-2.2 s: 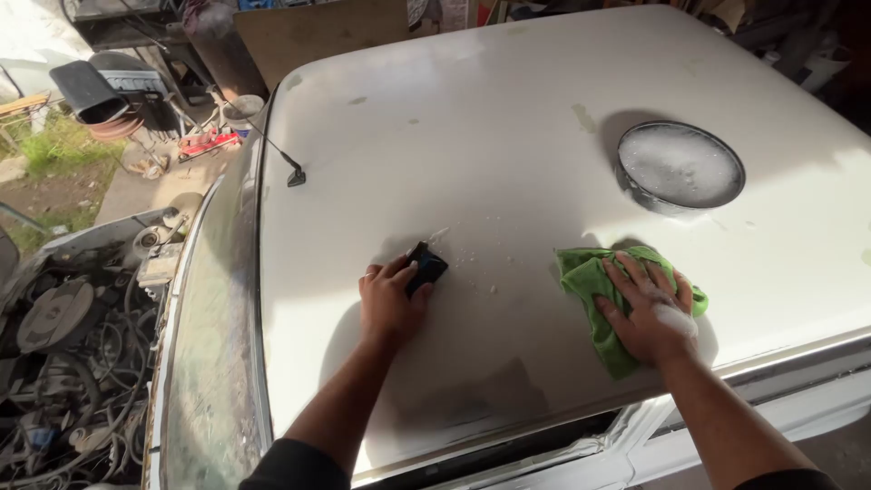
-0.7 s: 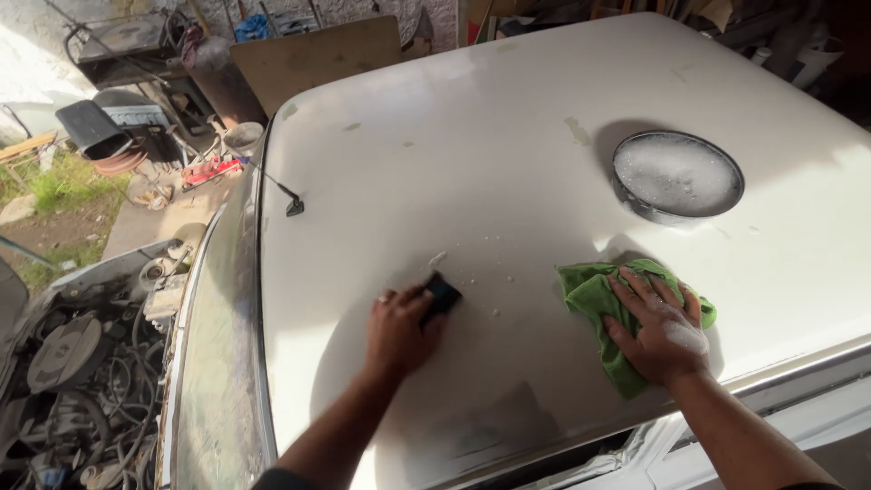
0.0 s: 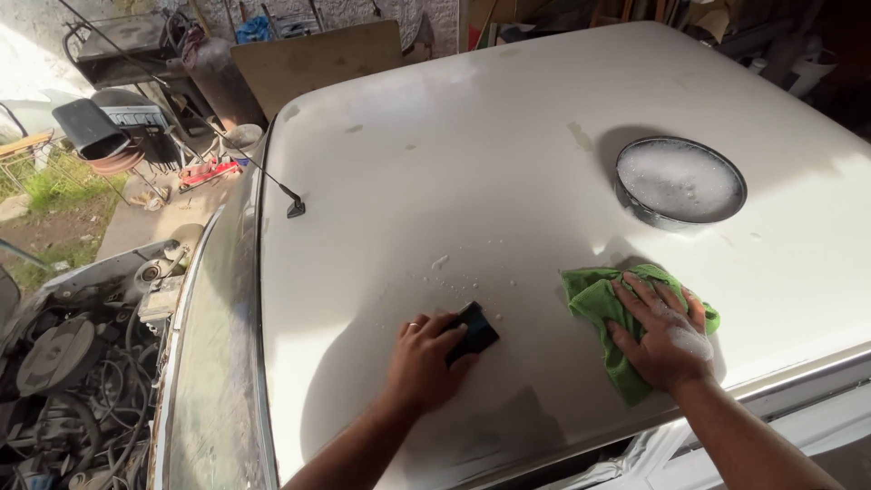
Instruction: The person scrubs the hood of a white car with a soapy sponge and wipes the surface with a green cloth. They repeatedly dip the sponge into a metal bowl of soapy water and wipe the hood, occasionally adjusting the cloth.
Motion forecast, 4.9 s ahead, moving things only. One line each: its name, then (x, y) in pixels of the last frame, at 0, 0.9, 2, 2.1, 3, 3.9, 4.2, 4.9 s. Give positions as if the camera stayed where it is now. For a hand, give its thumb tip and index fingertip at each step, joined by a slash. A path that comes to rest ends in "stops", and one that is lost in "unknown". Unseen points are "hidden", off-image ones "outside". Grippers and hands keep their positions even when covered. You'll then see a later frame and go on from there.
black and blue sanding sponge: (470, 332) (474, 327) (690, 184) (694, 177) (624, 114) (460, 295) (469, 295) (446, 271)
left hand: (466, 346)/(459, 320) (477, 352)/(467, 298) (665, 205)/(666, 158) (676, 200)/(670, 145) (613, 136)/(609, 62) (451, 314)/(444, 289) (457, 303)/(448, 278) (458, 300)/(451, 275)

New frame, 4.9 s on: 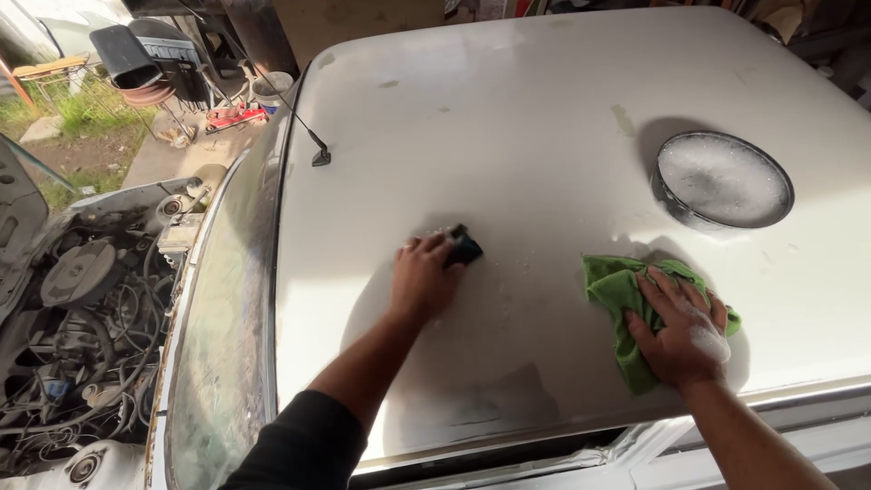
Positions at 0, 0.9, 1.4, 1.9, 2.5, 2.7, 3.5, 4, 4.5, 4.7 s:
black and blue sanding sponge: (460, 246) (447, 284) stops
green cloth: (640, 309) (506, 343) (362, 375) (351, 315) (348, 293) (341, 316) (365, 335) (353, 298) (393, 285) (411, 303)
left hand: (469, 278)/(464, 252) (554, 455)/(534, 368) (357, 390)/(335, 353) (381, 307)/(364, 256) (383, 278)/(363, 258) (399, 270)/(390, 251) (283, 259)/(297, 254) (325, 223)/(325, 192) (303, 328)/(305, 304) (353, 318)/(384, 305)
right hand: (631, 318)/(642, 278) (504, 370)/(516, 333) (396, 407)/(385, 356) (350, 463)/(344, 389) (394, 370)/(401, 321) (382, 388)/(390, 360) (424, 385)/(437, 329) (370, 295)/(364, 289) (446, 248)/(416, 223) (450, 262)/(428, 229)

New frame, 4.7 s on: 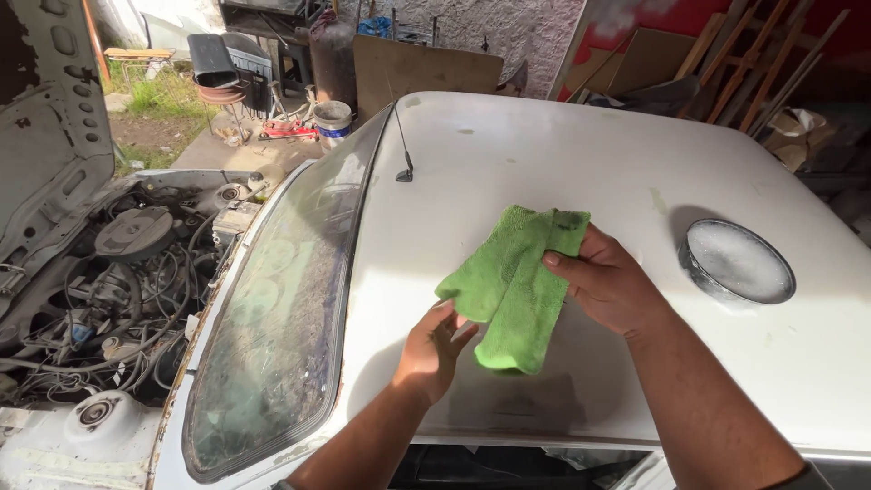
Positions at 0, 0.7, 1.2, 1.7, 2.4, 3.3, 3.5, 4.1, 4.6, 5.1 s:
black and blue sanding sponge: (534, 282) (534, 282) (534, 282) (534, 282) (534, 282) (525, 285) (531, 267) (498, 292) stops
green cloth: (519, 283) (508, 291) (483, 297) (423, 353) (428, 354) (441, 313) (442, 308) (460, 328) stops
left hand: (437, 301)/(452, 302) (400, 248)/(406, 237) (394, 238)/(402, 231) (376, 283)/(379, 277) (384, 283)/(392, 278) (496, 310)/(437, 263) (493, 300)/(436, 258) (519, 319)/(457, 280) (517, 316)/(456, 278) (514, 313)/(455, 279)
right hand: (552, 260)/(538, 233) (605, 304)/(616, 302) (541, 364)/(556, 350) (474, 397)/(483, 388) (466, 396)/(461, 382) (537, 319)/(529, 294) (525, 293)/(528, 259) (508, 298)/(520, 281) (504, 301)/(513, 284) (499, 306)/(505, 288)

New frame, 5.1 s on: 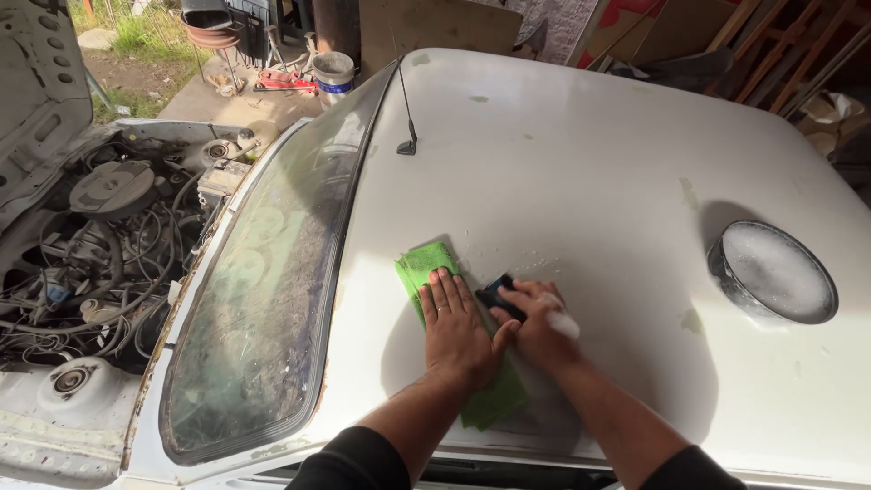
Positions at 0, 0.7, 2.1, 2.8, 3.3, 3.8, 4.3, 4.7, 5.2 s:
black and blue sanding sponge: (499, 295) (500, 300) (525, 278) (521, 277) (504, 284) (510, 286) (512, 281) (490, 289) (496, 293)
green cloth: (460, 333) (449, 330) stops
left hand: (518, 321)/(453, 276) (502, 323)/(444, 270) stops
right hand: (500, 306)/(508, 287) (506, 302)/(520, 284) (507, 298)/(520, 279) (503, 312)/(513, 290) (491, 315)/(501, 292) (496, 316)/(507, 295) (495, 315)/(507, 294) (501, 287)/(518, 275) (508, 293)/(525, 280)

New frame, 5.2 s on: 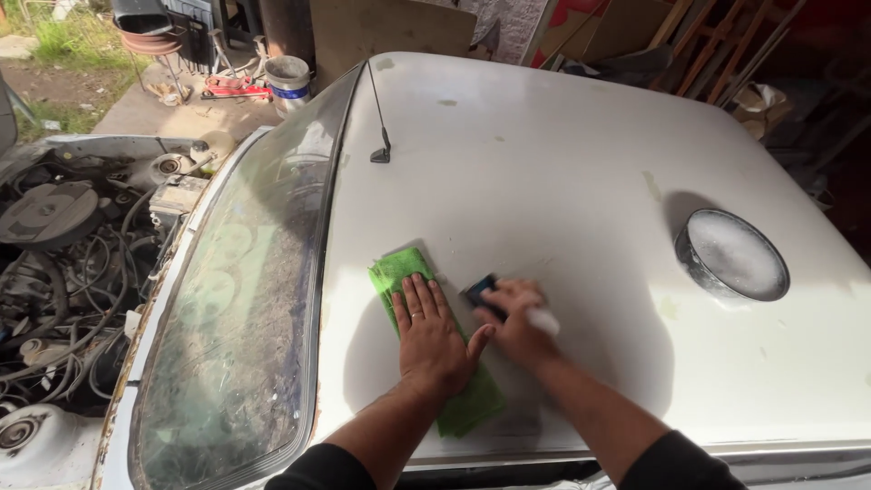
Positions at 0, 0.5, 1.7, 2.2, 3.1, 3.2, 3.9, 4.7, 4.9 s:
black and blue sanding sponge: (483, 295) (527, 291) (714, 251) (783, 227) (501, 287) (499, 279) (497, 277) (509, 275) (504, 271)
right hand: (495, 294)/(509, 279) (523, 302)/(532, 280) (713, 272)/(719, 241) (791, 249)/(803, 208) (501, 307)/(499, 287) (507, 283)/(514, 266) (485, 305)/(494, 280) (498, 281)/(510, 267) (493, 293)/(504, 273)

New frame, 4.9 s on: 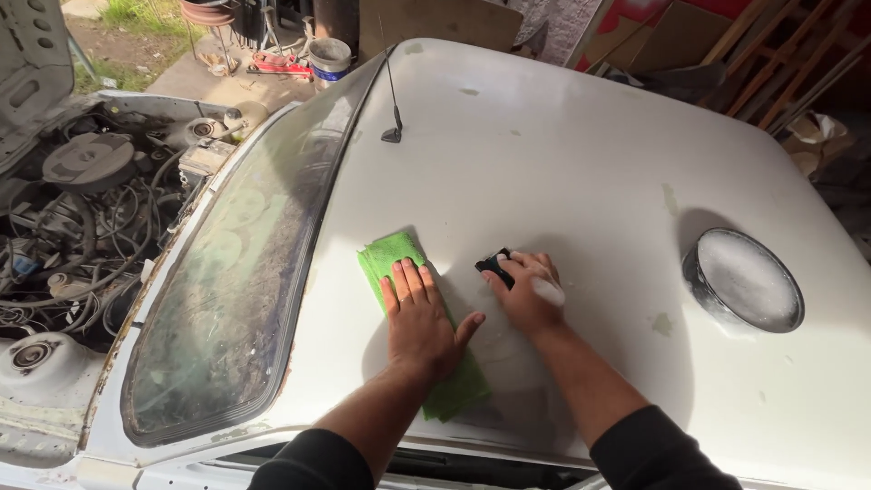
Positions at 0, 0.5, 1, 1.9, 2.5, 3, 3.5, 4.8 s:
black and blue sanding sponge: (495, 267) (493, 273) (496, 265) (469, 294) (493, 272) (496, 265) (494, 270) (482, 283)
right hand: (481, 287)/(496, 269) (475, 291)/(489, 271) (478, 283)/(493, 268) (464, 305)/(475, 281) (477, 290)/(494, 271) (474, 293)/(491, 274) (473, 299)/(486, 277) (469, 303)/(486, 288)

